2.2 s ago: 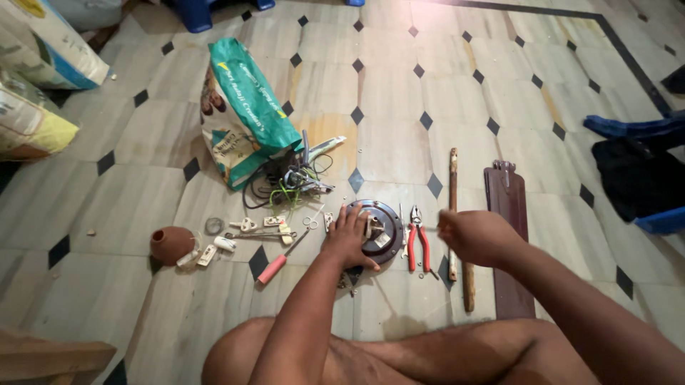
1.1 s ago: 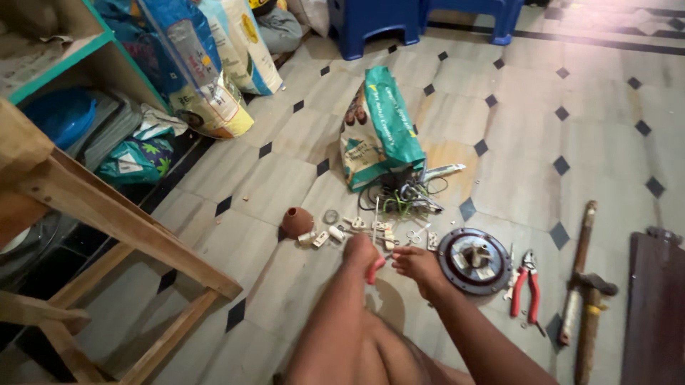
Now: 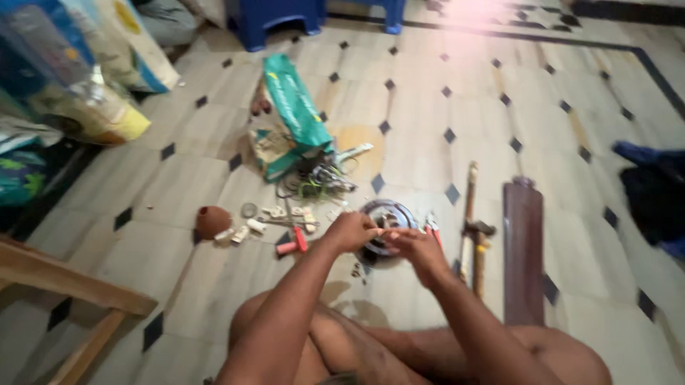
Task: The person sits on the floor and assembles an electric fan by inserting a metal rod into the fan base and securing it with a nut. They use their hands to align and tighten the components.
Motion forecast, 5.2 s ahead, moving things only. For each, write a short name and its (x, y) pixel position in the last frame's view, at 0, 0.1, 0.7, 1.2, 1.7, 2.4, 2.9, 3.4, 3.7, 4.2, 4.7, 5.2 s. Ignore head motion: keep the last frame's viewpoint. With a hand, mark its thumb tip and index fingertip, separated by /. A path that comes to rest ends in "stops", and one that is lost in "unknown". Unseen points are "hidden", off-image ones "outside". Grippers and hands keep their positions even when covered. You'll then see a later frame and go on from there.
rusty metal fan rod: (469, 222) (469, 222) (469, 222) (469, 222) (469, 222) (571, 205) (576, 206) (508, 150) (469, 162) (432, 157) (427, 191) (426, 194)
red-handled pliers: (432, 230) (432, 230) (432, 230) (458, 241) (456, 242) (463, 233) stops
left hand: (381, 233)/(375, 230) (409, 238)/(402, 234) (458, 278)/(456, 253) (454, 272)/(463, 246) (452, 279)/(457, 265) (454, 264)/(450, 257) (440, 269)/(454, 261) (452, 208)/(447, 202) (444, 212)/(433, 201) (431, 208)/(433, 195) (423, 198)/(427, 197) (421, 196)/(428, 192)
right hand: (395, 235)/(389, 233) (443, 234)/(437, 230) (480, 258)/(477, 248) (471, 264)/(475, 255) (471, 270)/(473, 262) (496, 256)/(512, 253) (509, 241)/(503, 250) (454, 212)/(441, 192) (434, 228)/(431, 204) (443, 240)/(433, 227) (462, 245)/(437, 242) (461, 248)/(439, 238)

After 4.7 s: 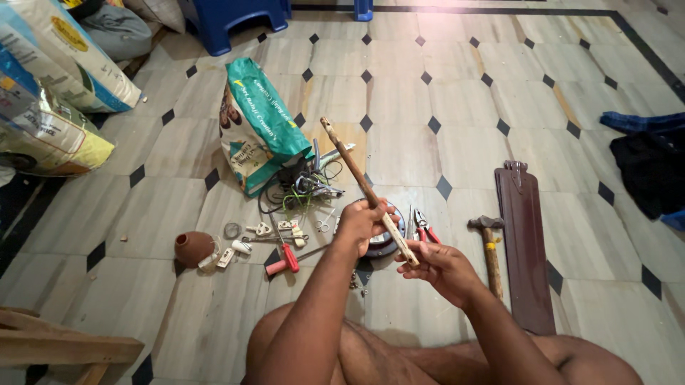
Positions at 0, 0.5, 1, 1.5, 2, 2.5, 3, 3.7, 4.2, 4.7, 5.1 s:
rusty metal fan rod: (369, 192) (369, 190) (378, 171) (447, 144) (357, 130) (363, 116) (368, 118) (381, 127) (374, 131) (387, 127) (397, 129)
left hand: (383, 204)/(387, 203) (380, 203)/(387, 198) (360, 189)/(377, 160) (397, 192)/(379, 196) (374, 179)/(383, 175) (381, 187)/(372, 168) (382, 191)/(370, 180) (386, 188)/(372, 182) (389, 193)/(369, 188) (387, 195)/(373, 186) (385, 198)/(373, 188)
right hand: (424, 244)/(402, 245) (422, 247)/(402, 240) (448, 236)/(439, 228) (485, 185)/(464, 176) (381, 229)/(378, 219) (385, 214)/(378, 207) (377, 206)/(376, 197) (375, 202)/(371, 196) (379, 205)/(373, 197) (378, 208)/(371, 198) (374, 214)/(367, 201)

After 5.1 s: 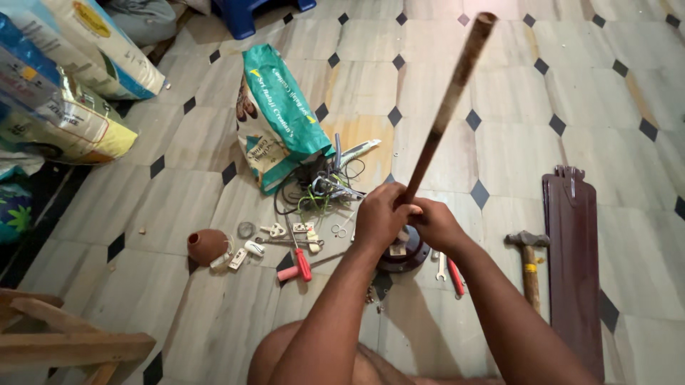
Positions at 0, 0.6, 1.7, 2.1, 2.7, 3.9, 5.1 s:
rusty metal fan rod: (439, 128) (419, 131) (416, 141) (422, 141) (425, 141) (426, 149) (428, 151)
small metal bolt: hidden (496, 296) (496, 296) (496, 296) (496, 296) hidden (462, 303)
left hand: (419, 208)/(405, 196) (418, 206)/(406, 196) (417, 207)/(402, 194) (419, 209)/(403, 198) (419, 208)/(406, 198) (405, 228)/(403, 214) (440, 320)/(438, 289)
right hand: (405, 221)/(399, 205) (402, 232)/(408, 221) (399, 233)/(410, 219) (402, 233)/(408, 223) (402, 233)/(408, 223) (414, 232)/(421, 217) (463, 286)/(469, 280)

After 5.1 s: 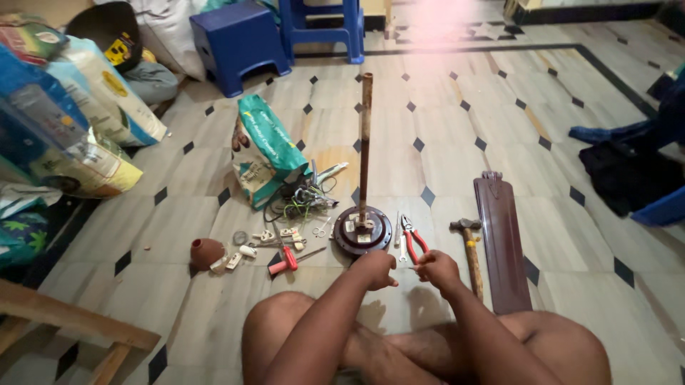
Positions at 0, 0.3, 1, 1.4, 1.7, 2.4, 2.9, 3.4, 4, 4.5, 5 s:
rusty metal fan rod: (365, 150) (365, 150) (368, 157) (362, 161) (370, 163) (365, 159) (363, 155) (362, 155) (370, 159) (366, 155) (367, 153)
small metal bolt: (410, 267) (393, 256) (376, 234) (371, 220) (372, 218) (371, 216) (366, 215) (365, 215) hidden hidden hidden
left hand: (397, 285)/(394, 265) (390, 260)/(389, 251) (355, 229)/(355, 209) (359, 226)/(362, 216) (365, 224)/(362, 219) (361, 219)/(361, 209) (362, 220)/(362, 210) (361, 220)/(363, 212) (362, 220)/(363, 214) stops
right hand: (415, 266)/(420, 261) (395, 254)/(398, 250) (381, 241)/(380, 243) (377, 230)/(377, 231) (378, 227)/(378, 226) (377, 223)/(377, 222) (374, 221)/(375, 221) (371, 223)/(370, 223) (371, 221)/(372, 220) (374, 217)/(371, 218) (368, 226)/(368, 216)

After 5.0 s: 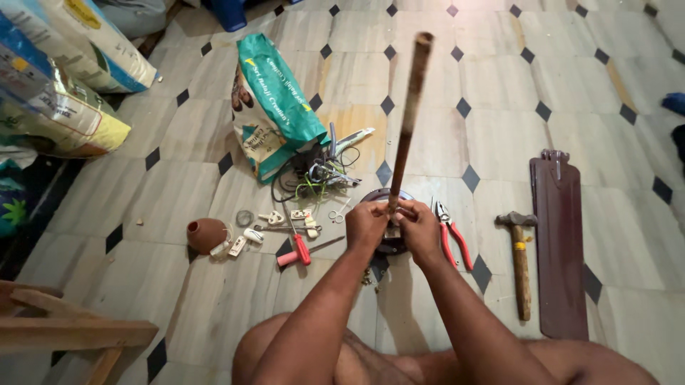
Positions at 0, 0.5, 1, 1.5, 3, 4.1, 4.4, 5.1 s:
rusty metal fan rod: (407, 130) (405, 124) (412, 132) (399, 145) (397, 161) (392, 149) stops
round maroon fan motor base: (390, 221) (390, 221) (390, 221) (390, 221) (396, 243) stops
left hand: (392, 213)/(391, 207) (392, 211)/(390, 199) (390, 212)/(391, 198) (388, 213)/(393, 204) (398, 230)/(396, 219) (394, 229)/(394, 218) stops
right hand: (396, 215)/(396, 202) (396, 211)/(396, 200) (439, 214)/(435, 204) (460, 264)/(457, 254) (442, 229)/(439, 228) (453, 267)/(453, 264) (445, 270)/(444, 266) (450, 236)/(450, 230)

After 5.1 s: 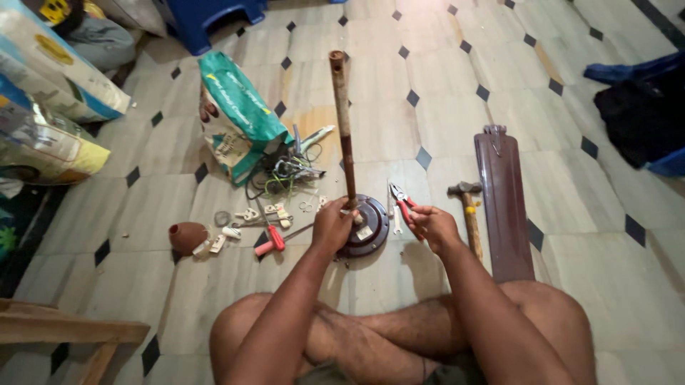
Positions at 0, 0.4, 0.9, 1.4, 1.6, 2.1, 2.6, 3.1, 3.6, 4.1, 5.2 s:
rusty metal fan rod: (346, 137) (356, 138) (360, 146) (362, 141) (364, 143) (356, 144) (358, 145) (357, 145) (347, 148) (348, 142) (354, 133)
small metal nut: hidden hidden (386, 215) (376, 204) (377, 208) (368, 212) (368, 215) hidden hidden hidden hidden
right hand: (414, 215)/(414, 210) (394, 212)/(394, 210) (386, 216)/(386, 216) (379, 208)/(379, 200) (379, 210)/(379, 203) (372, 212)/(371, 205) (369, 216)/(369, 207) (373, 210)/(368, 206) (366, 210)/(365, 204) (370, 214)/(371, 198) (400, 232)/(403, 230)

